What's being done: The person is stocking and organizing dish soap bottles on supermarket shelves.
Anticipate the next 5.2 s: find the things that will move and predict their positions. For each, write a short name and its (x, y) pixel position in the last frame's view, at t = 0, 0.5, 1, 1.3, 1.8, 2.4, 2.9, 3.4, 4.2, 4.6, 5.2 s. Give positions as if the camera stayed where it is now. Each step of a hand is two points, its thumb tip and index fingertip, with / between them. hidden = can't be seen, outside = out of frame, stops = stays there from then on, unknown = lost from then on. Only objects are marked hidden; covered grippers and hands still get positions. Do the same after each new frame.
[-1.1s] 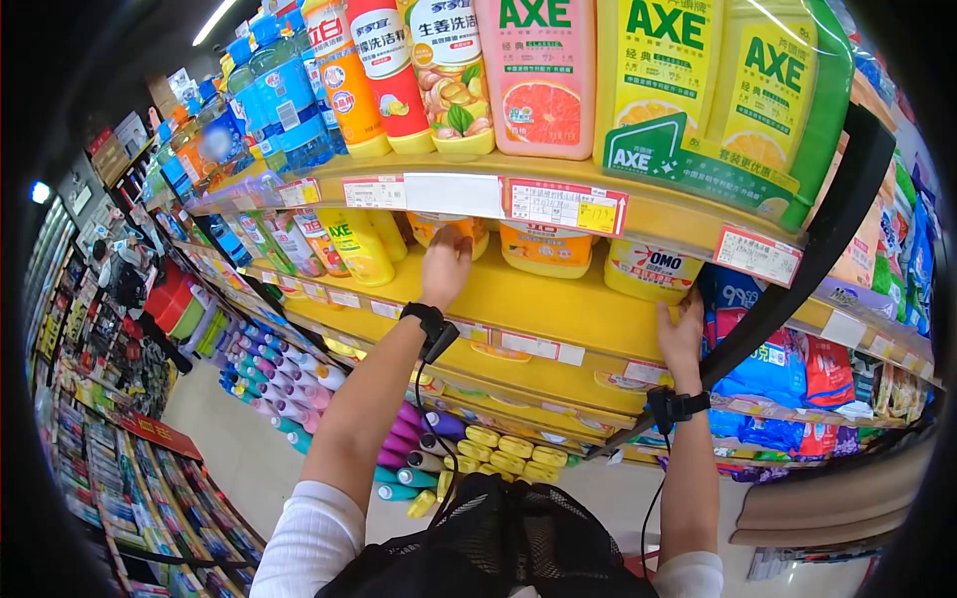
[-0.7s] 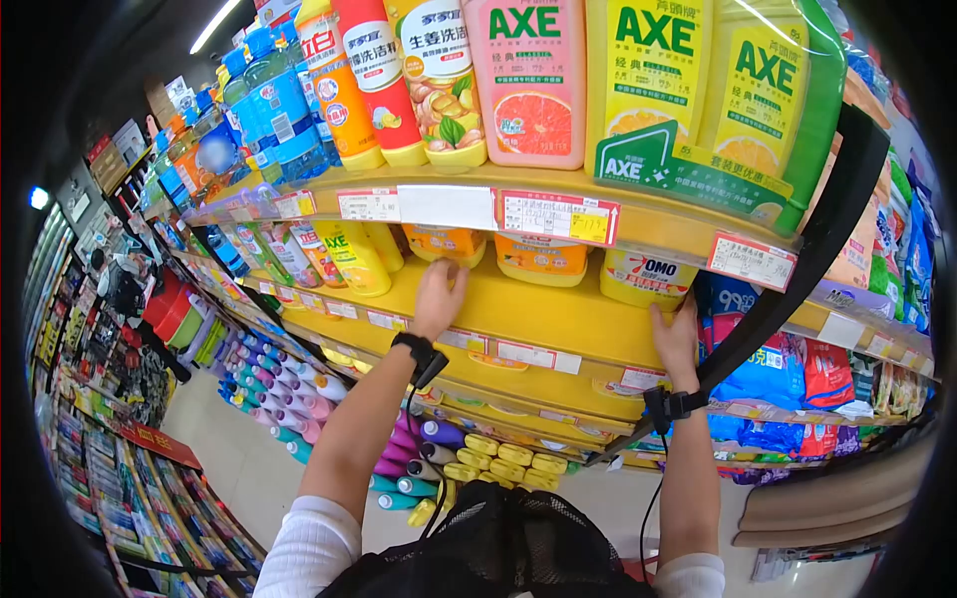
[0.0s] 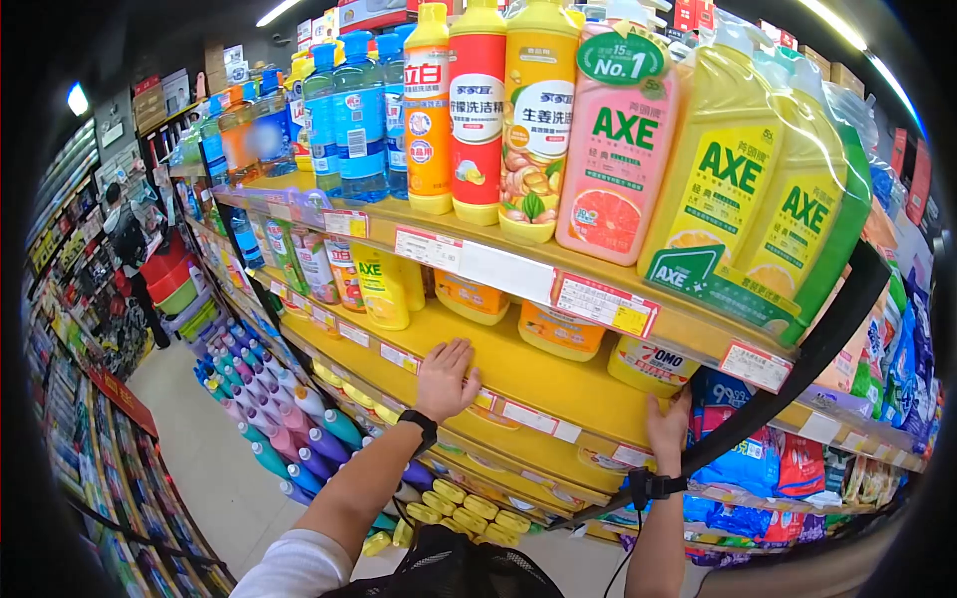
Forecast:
orange-label dish soap jug: (471, 299) (471, 299) (471, 299) (471, 299) (471, 299) (471, 299) hidden hidden (463, 325) stops
orange-label dish soap jug: (561, 332) (561, 332) (561, 332) (561, 332) (561, 332) (561, 332) (561, 332) (561, 332) (561, 332) (561, 332) (524, 321)
yellow OMO dish soap jug: (652, 365) (652, 365) (652, 365) (652, 365) (652, 365) (652, 365) (652, 365) (652, 365) (653, 366) (642, 360) (595, 344)
left hand: (475, 370)/(469, 349) (470, 370)/(469, 350) (470, 370)/(468, 350) (469, 370)/(469, 351) (471, 371)/(468, 351) (486, 289)/(483, 259) unknown
right hand: (654, 397)/(685, 376) (653, 399)/(685, 377) (654, 399)/(686, 377) (655, 400)/(687, 379) (654, 403)/(686, 379) (651, 402)/(683, 384) (652, 402)/(684, 385) (652, 401)/(682, 385) (654, 395)/(688, 370) (650, 383)/(679, 356) (604, 371)/(636, 338)

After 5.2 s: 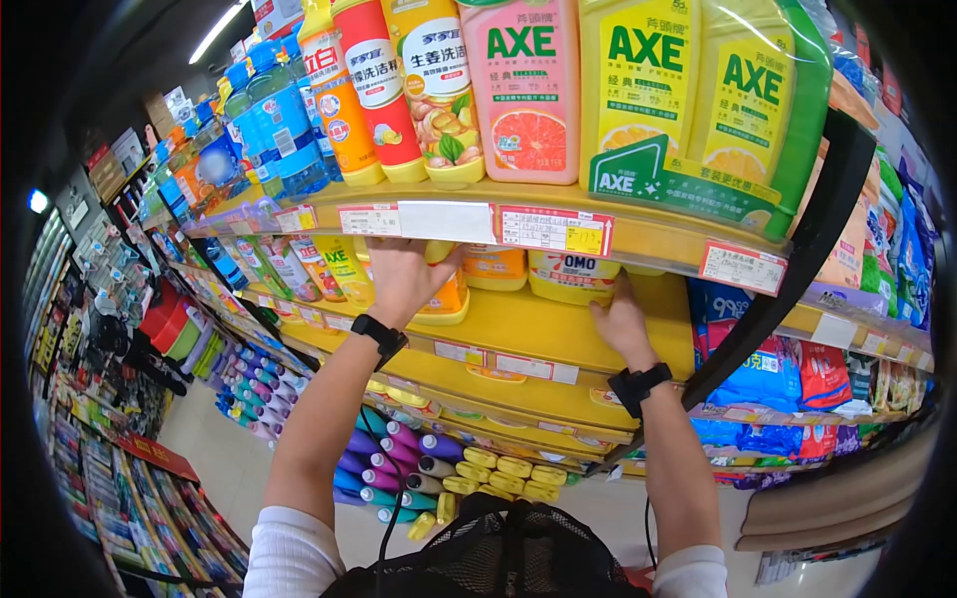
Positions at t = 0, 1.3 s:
orange-label dish soap jug: (437, 290) (606, 300)
orange-label dish soap jug: (495, 269) (453, 262)
yellow OMO dish soap jug: (574, 278) (534, 271)
left hand: (459, 246)/(444, 212) (689, 300)/(683, 253)
right hand: (591, 304)/(618, 264) (628, 341)/(666, 301)

